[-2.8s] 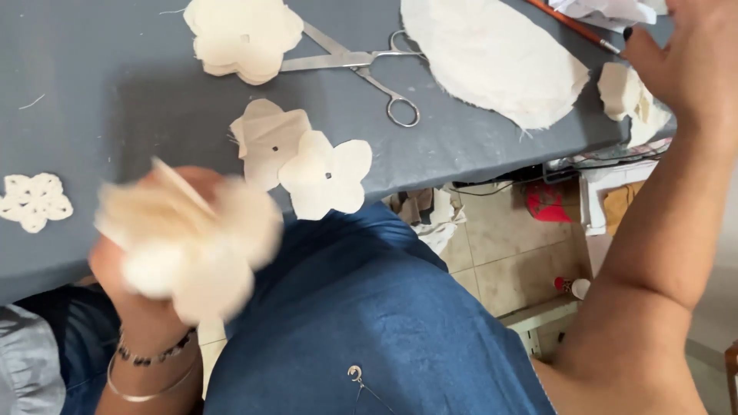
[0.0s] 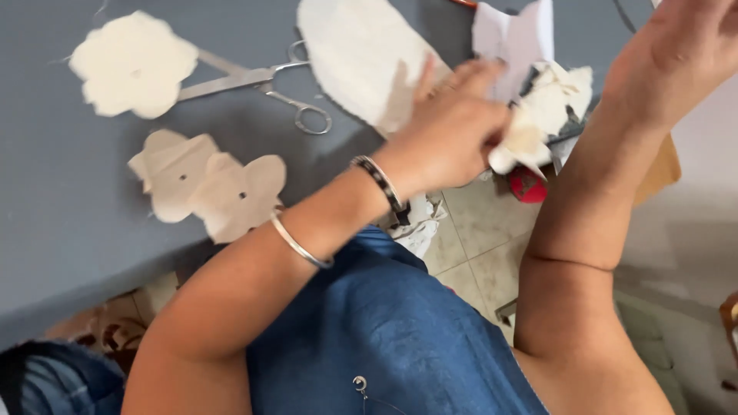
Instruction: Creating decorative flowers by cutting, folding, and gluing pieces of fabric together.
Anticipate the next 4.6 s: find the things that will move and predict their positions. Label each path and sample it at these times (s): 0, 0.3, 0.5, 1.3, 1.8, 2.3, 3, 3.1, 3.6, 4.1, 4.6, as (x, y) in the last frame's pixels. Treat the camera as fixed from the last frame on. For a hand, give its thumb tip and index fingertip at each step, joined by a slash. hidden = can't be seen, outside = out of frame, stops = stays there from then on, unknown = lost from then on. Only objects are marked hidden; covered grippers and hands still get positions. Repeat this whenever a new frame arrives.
layered cream fabric flower: (519, 144) (378, 321) (274, 294) (226, 288) (251, 298) (251, 290) (244, 291) (245, 290) (249, 290) (250, 289) (258, 284)
clear plastic glue bottle: hidden hidden (338, 156) (306, 141) (277, 155) (257, 154) (258, 163) (269, 166) (264, 167) (283, 154) (294, 149)
five-petal cream fabric cutout: (241, 196) (241, 196) (241, 196) (241, 196) (241, 196) (241, 196) (241, 196) (241, 196) (252, 195) (263, 192) (263, 192)
left hand: (490, 160)/(493, 154) (356, 299)/(378, 282) (254, 292)/(264, 289) (211, 269)/(211, 287) (236, 281)/(250, 262) (235, 274)/(248, 255) (222, 271)/(239, 265) (224, 270)/(241, 264) (232, 271)/(243, 268) (230, 264)/(243, 272) (241, 262)/(250, 275)

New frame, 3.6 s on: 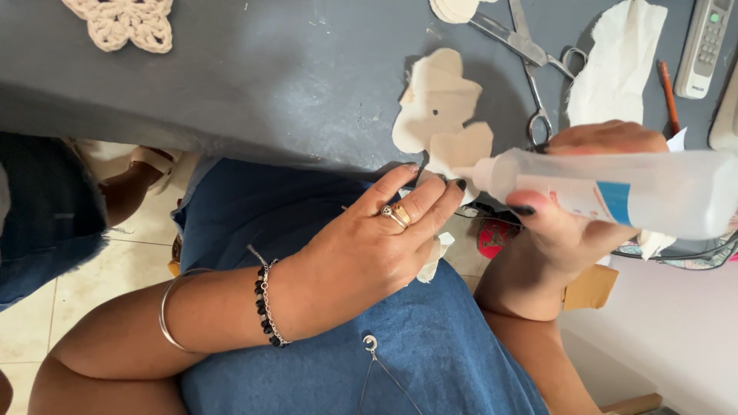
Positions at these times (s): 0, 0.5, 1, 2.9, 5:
clear plastic glue bottle: (611, 190) (644, 195) (630, 187) (635, 185) hidden
left hand: (438, 232)/(426, 228) (442, 226)/(425, 232) (440, 226)/(422, 235) (431, 218)/(426, 236) (427, 233)/(417, 250)
right hand: (518, 207)/(576, 156) (572, 209)/(610, 166) (579, 216)/(620, 153) (552, 194)/(606, 164) unknown

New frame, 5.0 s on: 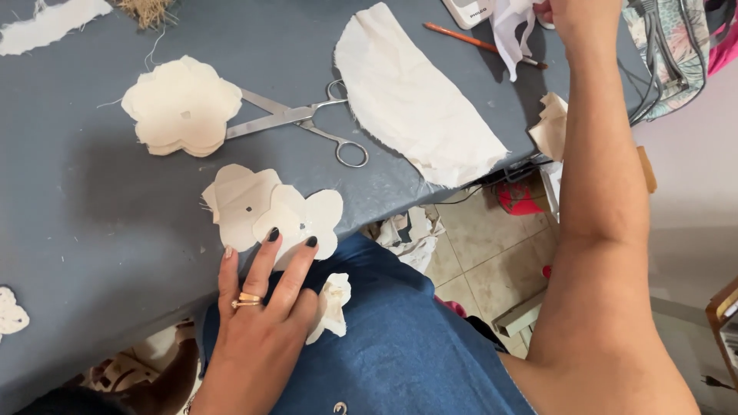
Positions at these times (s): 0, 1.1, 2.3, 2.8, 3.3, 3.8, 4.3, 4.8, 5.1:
layered cream fabric flower: (331, 305) (332, 310) (336, 318) (339, 321) (336, 320) (310, 346) (266, 250) (263, 249) (259, 260)
clear plastic glue bottle: hidden (546, 5) outside (553, 2) (550, 2) hidden hidden hidden hidden
five-petal cream fabric cutout: (302, 225) (302, 225) (302, 225) (302, 225) (302, 225) (302, 225) (319, 225) (335, 226) (332, 224)
left hand: (303, 295)/(302, 314) (301, 294)/(302, 320) (309, 303)/(297, 332) (311, 308)/(299, 333) (308, 307)/(298, 329) (292, 332)/(276, 338) (261, 264)/(257, 247) (258, 252)/(251, 246) (258, 265)/(248, 264)

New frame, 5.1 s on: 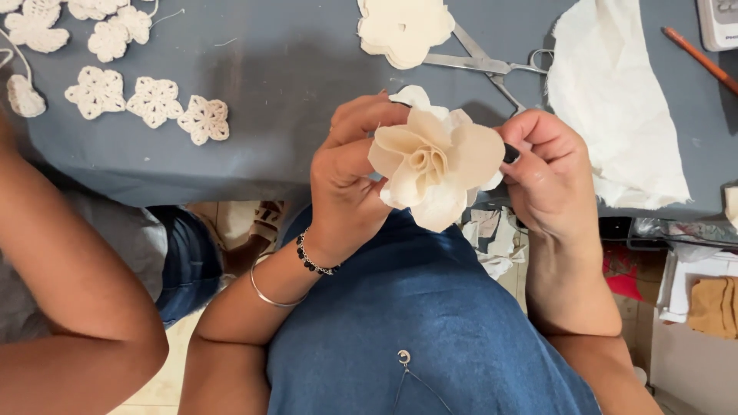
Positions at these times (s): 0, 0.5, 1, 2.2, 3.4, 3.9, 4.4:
layered cream fabric flower: (431, 164) (395, 162) (427, 179) (457, 161) (438, 205) (409, 215) (413, 219)
five-petal cream fabric cutout: (480, 175) (461, 186) (490, 170) (484, 194) (457, 226) hidden hidden
left hand: (428, 167)/(420, 162) (402, 166)/(399, 156) (420, 183)/(423, 166) (438, 208)/(439, 187) (416, 210)/(422, 212) (405, 216)/(403, 203) (407, 204)/(402, 196)
right hand: (500, 154)/(507, 153) (475, 177)/(494, 144) (464, 177)/(481, 159) (435, 216)/(448, 188) (431, 208)/(438, 183) (445, 195)/(446, 177) (438, 206)/(436, 201)

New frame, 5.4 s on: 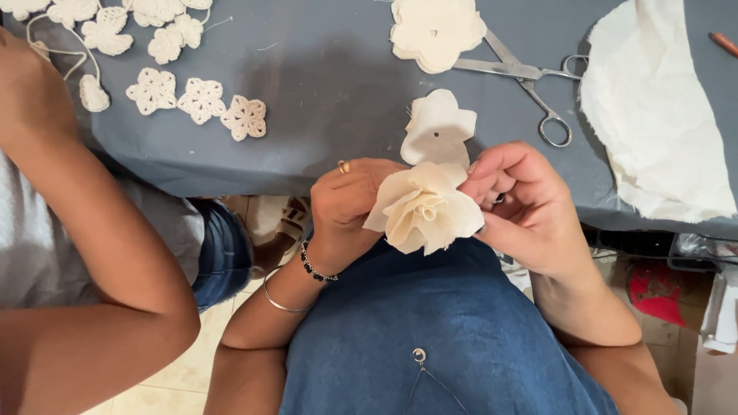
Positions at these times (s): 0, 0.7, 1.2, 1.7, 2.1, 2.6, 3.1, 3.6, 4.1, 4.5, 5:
layered cream fabric flower: (426, 209) (423, 200) (428, 208) (430, 177) (430, 174) (438, 185) (406, 160) (342, 81) (335, 82) (320, 77) (335, 81)
silver metal scissors: (520, 70) (520, 70) (520, 70) (520, 70) (520, 70) (520, 70) (521, 70) (534, 68) (629, 50) (525, 192) (461, 181)
left hand: (420, 206)/(407, 209) (410, 193)/(399, 203) (413, 197)/(408, 203) (415, 185)/(404, 185) (407, 176)/(397, 194) (419, 192)/(412, 193) (395, 177)/(385, 159) (340, 111)/(332, 103) (330, 111)/(326, 104) (320, 106)/(312, 100) (327, 109)/(318, 106)
right hand: (473, 222)/(477, 173) (486, 218)/(513, 178) (487, 194)/(532, 154) (437, 234)/(450, 220) (463, 226)/(458, 217) (449, 200)/(470, 170) (554, 143)/(548, 85) (570, 124)/(554, 75) (625, 98)/(645, 97) (552, 284)/(523, 247) (452, 260)/(487, 241)

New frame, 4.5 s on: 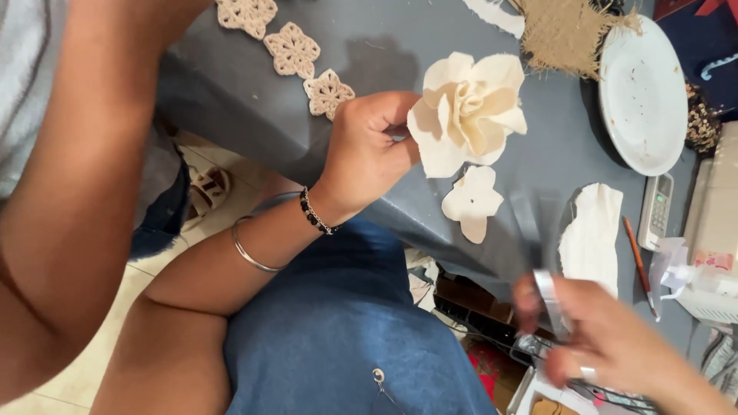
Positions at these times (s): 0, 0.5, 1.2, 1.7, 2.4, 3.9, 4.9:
layered cream fabric flower: (467, 112) (474, 123) (474, 121) (477, 125) (479, 127) (475, 129) (475, 156)
silver metal scissors: (542, 277) (498, 247) (501, 248) (500, 247) (499, 248) (502, 245) (522, 267)
left hand: (445, 133)/(446, 125) (444, 137)/(445, 132) (450, 136)/(440, 139) (452, 143)/(441, 142) (454, 144)/(443, 149) (440, 147)/(400, 162) (458, 171)/(468, 164)
right hand: (566, 360)/(532, 321) (503, 316)/(508, 305) (516, 316)/(517, 309) (516, 318)/(512, 308) (510, 313)/(511, 309) (520, 315)/(518, 303) (551, 341)/(547, 319)

